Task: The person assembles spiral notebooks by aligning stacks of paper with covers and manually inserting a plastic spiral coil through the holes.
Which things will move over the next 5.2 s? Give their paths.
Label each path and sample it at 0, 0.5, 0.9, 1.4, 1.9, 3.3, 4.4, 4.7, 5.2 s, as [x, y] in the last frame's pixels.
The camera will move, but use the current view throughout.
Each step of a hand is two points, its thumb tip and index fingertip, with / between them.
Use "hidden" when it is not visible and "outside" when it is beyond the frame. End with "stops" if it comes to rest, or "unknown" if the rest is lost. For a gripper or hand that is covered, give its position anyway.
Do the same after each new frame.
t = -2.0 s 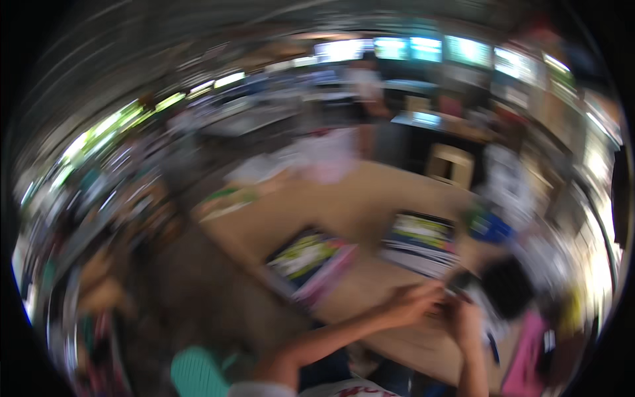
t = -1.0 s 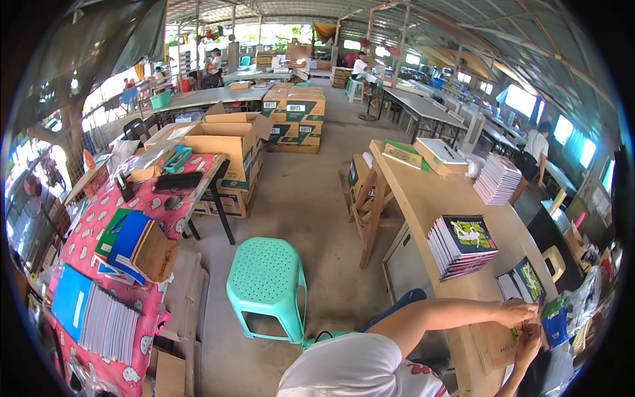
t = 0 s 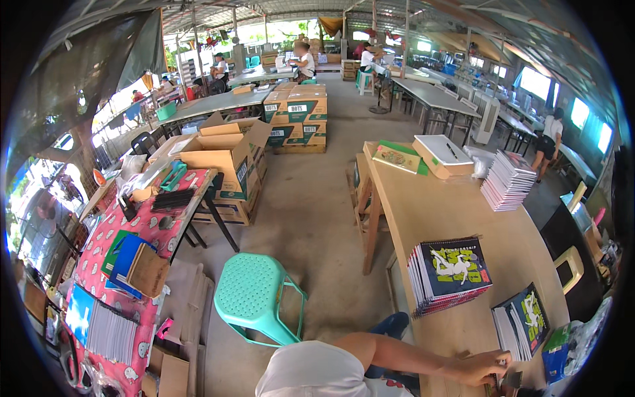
left hand: [488, 383]/[495, 377] [490, 382]/[495, 377] [490, 380]/[495, 375] [488, 385]/[494, 377] [490, 382]/[494, 375] [505, 382]/[499, 378] [491, 378]/[501, 369] stops

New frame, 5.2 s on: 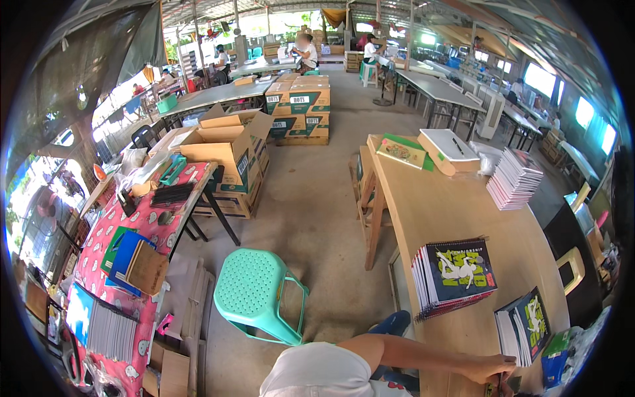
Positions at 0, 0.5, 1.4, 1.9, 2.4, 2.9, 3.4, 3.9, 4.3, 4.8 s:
navy badminton-cover notebook: hidden hidden hidden [491, 395] outside outside [482, 391] stops
black spiral coil: hidden hidden hidden hidden hidden outside [490, 396] stops
left hand: [493, 384]/[501, 377] [489, 382]/[501, 377] [491, 381]/[503, 374] [490, 388]/[505, 382] [488, 374]/[494, 367] [489, 357]/[490, 348] [496, 345]/[499, 336] stops
right hand: [495, 382]/[505, 383] [492, 381]/[504, 383] [497, 379]/[507, 381] [494, 396]/[506, 389] [487, 389]/[498, 385] [491, 371]/[500, 369] [488, 360]/[493, 363] [490, 358]/[498, 357] [491, 361]/[498, 361] [490, 360]/[494, 362]

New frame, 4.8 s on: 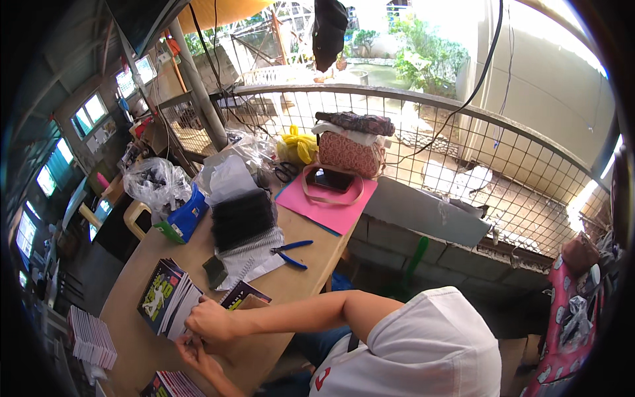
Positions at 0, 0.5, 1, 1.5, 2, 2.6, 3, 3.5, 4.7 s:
navy badminton-cover notebook: [228, 306] [230, 304] [235, 309] [241, 313] [241, 314] [243, 310] [242, 306] [245, 305] [247, 303]
dark green rubber pad: [214, 271] [214, 271] [214, 271] [214, 271] [216, 272] [205, 308] [204, 310] [207, 312] [218, 299]
black spiral coil: [226, 295] [228, 295] [225, 298] [221, 303] [213, 314] [218, 313] [212, 313] [214, 315] [220, 310]
left hand: [194, 337]/[187, 335] [194, 337]/[189, 335] [203, 337]/[193, 336] [210, 335]/[201, 338] [210, 335]/[202, 337] [208, 334]/[200, 338] [212, 333]/[201, 336] [215, 332]/[195, 332] [213, 328]/[206, 329]
right hand: [204, 335]/[203, 329] [194, 335]/[188, 325] [209, 336]/[206, 329] [211, 338]/[204, 330] [233, 279]/[215, 272] [206, 307]/[212, 307] [203, 306]/[209, 310] [201, 300]/[209, 312] [303, 251]/[301, 237]

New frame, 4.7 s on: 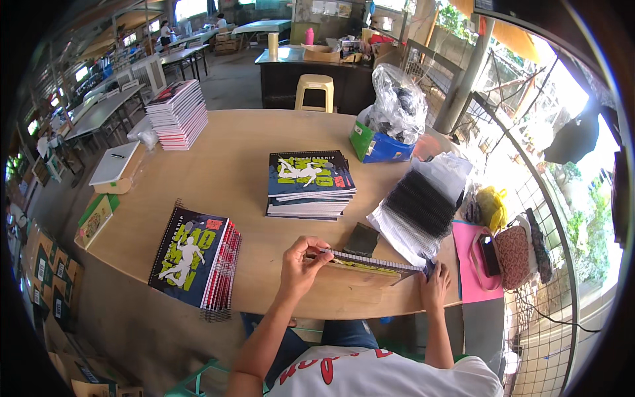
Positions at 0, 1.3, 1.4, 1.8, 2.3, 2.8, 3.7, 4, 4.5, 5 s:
navy badminton-cover notebook: [369, 265] [366, 261] [361, 257] [269, 196] [198, 248] [195, 251] [188, 252] stops
navy badminton-cover notebook: [309, 172] [309, 172] [309, 172] [309, 172] [309, 172] [309, 172] [307, 157] [323, 195] [324, 247] [327, 252]
blue-handled cutting pliers: [430, 268] [393, 235] [373, 261] [345, 176] [234, 222] [358, 264] [398, 271] [408, 272] stops
black spiral coil: [372, 260] [362, 259] [351, 256] [295, 222] [163, 229] [162, 240] stops
left hand: [332, 255]/[324, 247] [335, 254]/[317, 230] [339, 255]/[325, 239] [217, 213]/[208, 187] [161, 254]/[158, 242] [161, 255]/[159, 245] [274, 163]/[264, 159] [271, 199]/[260, 191] [285, 247]/[273, 225] [354, 258]/[368, 246]
right hand: [426, 274]/[438, 265] [381, 249]/[387, 223] [374, 266]/[376, 243] [316, 185]/[341, 146] [220, 234]/[230, 214] [359, 274]/[358, 247] [368, 287]/[396, 235] [370, 209]/[374, 189] [368, 254]/[367, 242] [391, 240]/[397, 228]

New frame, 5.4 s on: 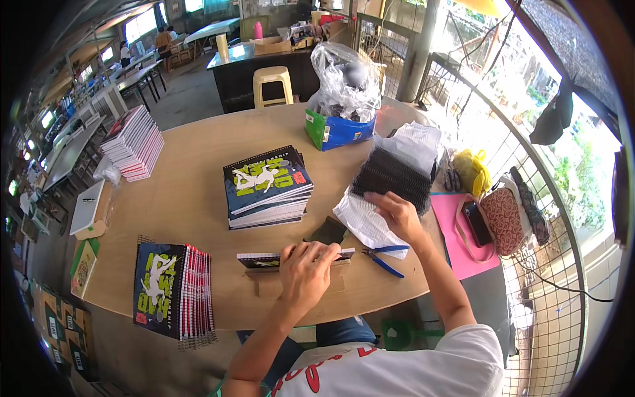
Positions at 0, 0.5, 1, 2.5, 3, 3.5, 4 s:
navy badminton-cover notebook: [295, 259] [299, 268] [301, 263] [300, 267] [307, 264] [298, 270] [302, 268]
dark green rubber pad: [328, 232] [328, 232] [328, 232] [328, 232] [326, 231] [390, 242] [355, 251]
black spiral coil: hidden [378, 262] [391, 255] [382, 256] [378, 262] [385, 270] [381, 275]
left hand: [334, 257]/[336, 249] [340, 272]/[343, 269] [345, 263]/[345, 260] [358, 270]/[355, 260] [354, 266]/[345, 261] [342, 280]/[330, 270] [343, 281]/[325, 268]
right hand: [380, 211]/[370, 196] [368, 265]/[361, 259] [364, 263]/[362, 255] [356, 219]/[355, 197] [328, 251]/[314, 226] [406, 235]/[368, 240] [363, 260]/[344, 257]

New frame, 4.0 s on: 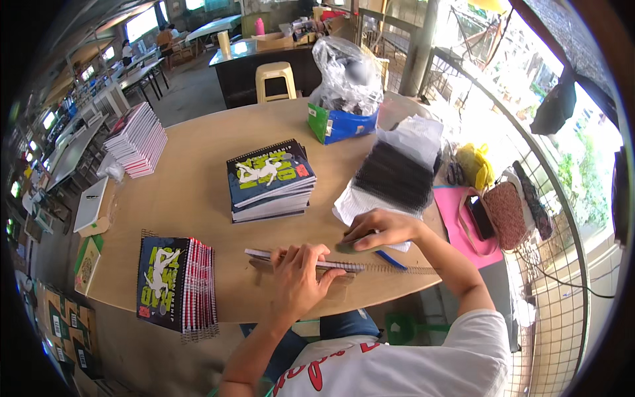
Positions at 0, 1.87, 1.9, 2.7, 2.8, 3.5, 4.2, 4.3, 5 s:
navy badminton-cover notebook: [303, 261] [326, 261] stops
dark green rubber pad: [355, 243] [374, 237] [376, 238] [357, 244] [368, 238] [383, 245] [379, 244] [359, 243] [344, 242]
black spiral coil: [382, 268] [396, 259] [395, 259] [378, 260] [380, 255] [367, 262] [370, 261] stops
left hand: [343, 273]/[325, 261] [339, 261]/[340, 255] [338, 260]/[339, 255] [315, 258]/[307, 247] [317, 258]/[308, 248] [317, 257]/[309, 250] [330, 258]/[318, 252] [330, 259]/[319, 252] [314, 257]/[307, 251]
right hand: [364, 253]/[345, 250] [376, 239]/[365, 235] [381, 233]/[366, 237] [370, 228]/[353, 237] [363, 239]/[354, 239] [377, 236]/[365, 244] [379, 241]/[363, 244] [366, 246]/[360, 247] [348, 241]/[347, 243]

